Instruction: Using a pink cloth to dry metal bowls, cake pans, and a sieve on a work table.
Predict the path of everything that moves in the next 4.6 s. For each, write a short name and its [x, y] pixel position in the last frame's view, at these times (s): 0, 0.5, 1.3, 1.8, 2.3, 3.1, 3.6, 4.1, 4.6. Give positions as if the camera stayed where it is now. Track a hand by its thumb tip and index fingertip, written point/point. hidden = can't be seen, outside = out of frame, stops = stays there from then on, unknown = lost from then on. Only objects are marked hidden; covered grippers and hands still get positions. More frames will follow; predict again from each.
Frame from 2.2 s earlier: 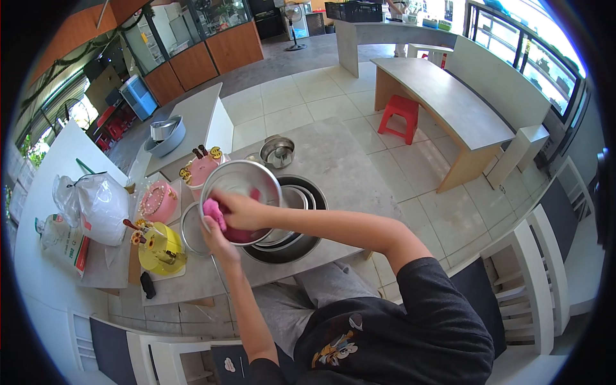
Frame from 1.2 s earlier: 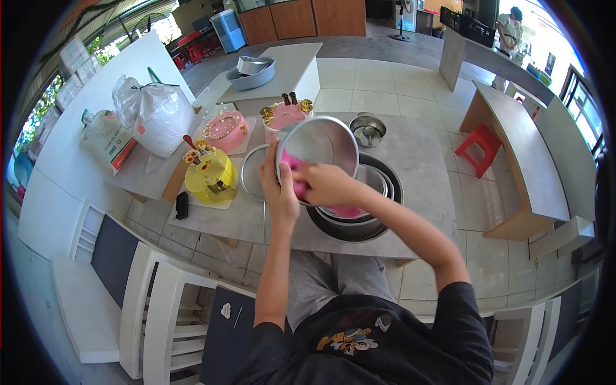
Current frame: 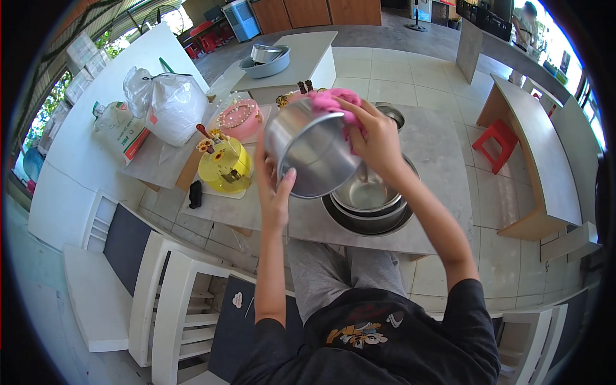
pink cloth: [335, 104] [318, 172] [343, 152] [357, 128] [377, 178] [392, 227] [391, 230] [398, 206] [405, 170]
round aluminium cake pan: [312, 149] [298, 134] [308, 152] [318, 132] [383, 163] [437, 195] [439, 200] [407, 195] [308, 186]
left hand: [293, 172]/[265, 136] [291, 163]/[244, 143] [276, 174]/[260, 150] [294, 176]/[268, 156] [421, 381]/[435, 367] [413, 375]/[423, 367] [435, 358]/[439, 350] [443, 295]/[445, 273] [268, 187]/[281, 173]
right hand: [351, 122]/[339, 104] [320, 156]/[330, 140] [345, 144]/[351, 122] [357, 122]/[362, 103] unknown

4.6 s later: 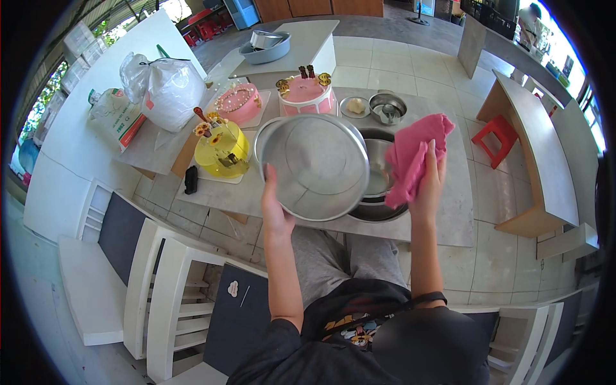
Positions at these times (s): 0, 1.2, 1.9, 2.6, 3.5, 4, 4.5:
pink cloth: [414, 156] [333, 175] [411, 141] [316, 89] [364, 169] [359, 79] [336, 176]
round aluminium cake pan: [315, 167] [286, 183] [291, 142] [316, 159] [315, 130] [303, 147] [323, 112]
left hand: [274, 167]/[287, 154] [254, 191]/[272, 182] [294, 152]/[308, 139] [325, 152]/[321, 141] [275, 130]/[262, 122] [285, 129]/[284, 128] [278, 115]/[267, 110]
right hand: [424, 146]/[420, 139] [377, 294]/[358, 326] [411, 151]/[423, 124] [311, 90]/[301, 89] [378, 127]/[355, 124] [350, 118]/[329, 99] [343, 126]/[324, 112]

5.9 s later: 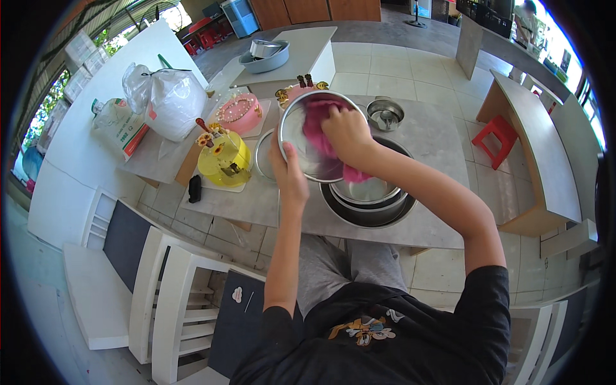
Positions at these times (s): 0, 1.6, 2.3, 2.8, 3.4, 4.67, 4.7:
pink cloth: [322, 130] [308, 129] [318, 167] [333, 148] [347, 140] [352, 180] [352, 179]
round aluminium cake pan: [321, 137] [320, 147] [302, 140] [310, 154] [301, 153] [294, 148] [290, 149]
left hand: [286, 142]/[278, 124] [315, 157]/[291, 138] [289, 153]/[264, 131] [276, 150]/[280, 138] [272, 155]/[270, 136] [264, 151]/[261, 151] [259, 149]/[255, 150]
right hand: [340, 147]/[332, 133] [317, 104]/[320, 102] [294, 145]/[289, 134] [326, 162]/[316, 151] [323, 174]/[318, 168] [325, 190]/[316, 147] [318, 209]/[315, 149]

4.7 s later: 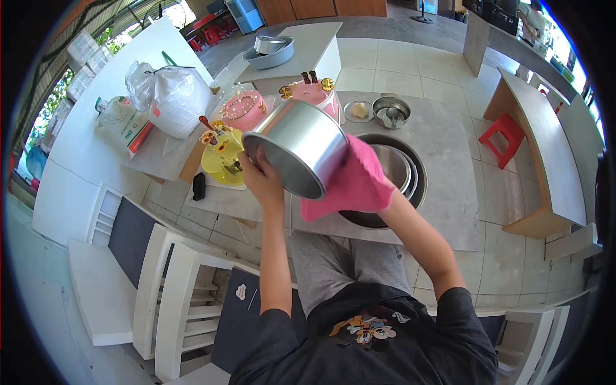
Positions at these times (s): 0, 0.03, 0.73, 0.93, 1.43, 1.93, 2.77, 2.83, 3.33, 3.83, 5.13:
pink cloth: [354, 181] [354, 180] [347, 132] [409, 142] [437, 186] [429, 195] [481, 195] [487, 194] [502, 151] [337, 136] [332, 174]
round aluminium cake pan: [295, 147] [291, 148] [259, 172] [253, 196] stops
steel mixing bowl: [393, 168] [393, 168] [393, 168] [393, 168] [393, 168] [374, 176] [387, 123] [373, 127] [357, 181] [345, 167] [312, 171]
large dark basin with nested metal pans: [389, 181] [389, 181] [389, 181] [389, 181] [389, 181] [377, 183] [431, 182] [441, 178] [448, 176] stops
left hand: [265, 150]/[261, 150] [259, 148]/[255, 149] [234, 185]/[232, 184] [232, 209]/[231, 211] [322, 166]/[313, 159] [336, 164]/[330, 159] [347, 148]/[353, 134] [336, 158]/[344, 147] [328, 185]/[347, 186] [310, 164]/[309, 150] [273, 171]/[282, 156]
right hand: [325, 192]/[317, 146] [319, 211]/[316, 148] [383, 116]/[362, 110] [458, 123]/[441, 108] [435, 177]/[432, 168] [418, 197]/[427, 178] [474, 194]/[484, 183] [482, 194]/[489, 184] [508, 150]/[514, 135] [318, 155]/[322, 141] [347, 181]/[333, 171]

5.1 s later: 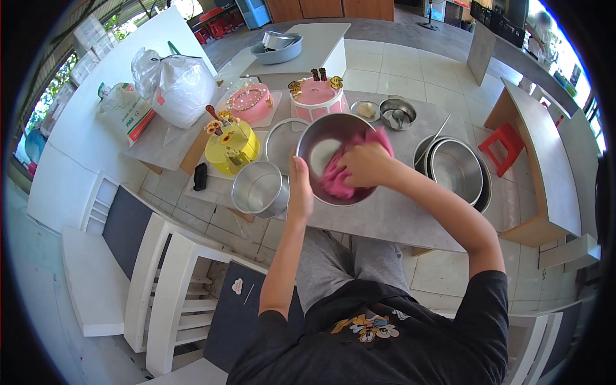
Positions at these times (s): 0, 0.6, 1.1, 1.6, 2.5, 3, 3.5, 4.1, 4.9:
pink cloth: [345, 168] [334, 119] [329, 137] [334, 119] [358, 127] [350, 147] [360, 142] [354, 120] [327, 159]
steel mixing bowl: [337, 159] [336, 171] [299, 150] [318, 155] [340, 162] [349, 176] [318, 130] [332, 145] [362, 180]
left hand: [288, 160]/[296, 147] [291, 161]/[308, 155] [253, 161]/[273, 148] [266, 158]/[285, 146] [301, 143]/[287, 121] [321, 155]/[324, 138] [291, 144]/[284, 137] [293, 132]/[291, 131] [328, 162]/[318, 149]
right hand: [359, 176]/[345, 166] [342, 138]/[324, 123] [336, 160]/[350, 126] [343, 130]/[341, 100] [369, 143]/[368, 122] [374, 155]/[362, 125] [344, 160]/[351, 144] [370, 141]/[376, 117] [357, 158]/[329, 143]

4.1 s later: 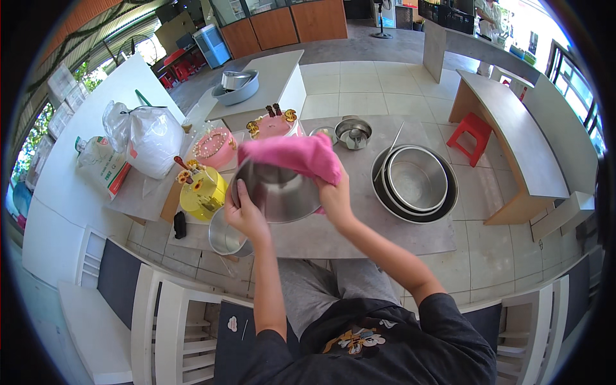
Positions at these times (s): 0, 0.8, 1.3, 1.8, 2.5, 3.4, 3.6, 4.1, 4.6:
pink cloth: [296, 155] [275, 199] [311, 165] [285, 182] [280, 168] [271, 154] [284, 176] [291, 155] [294, 172]
steel mixing bowl: [277, 185] [311, 211] [273, 177] [301, 210] [307, 204] [281, 224] [253, 214] [267, 204] [270, 202]
left hand: [243, 179]/[242, 177] [281, 199]/[270, 189] [252, 193]/[253, 192] [278, 202]/[274, 193] [269, 195]/[258, 184] [271, 212]/[259, 201] [263, 193]/[250, 185] [257, 196]/[255, 189] [266, 202]/[266, 194]
right hand: [315, 172]/[317, 147] [304, 192]/[275, 184] [306, 178]/[312, 165] [312, 186]/[292, 164] [304, 182]/[289, 147] [238, 214]/[225, 191] [275, 150]/[249, 159] [271, 183]/[258, 159] [286, 196]/[278, 163]

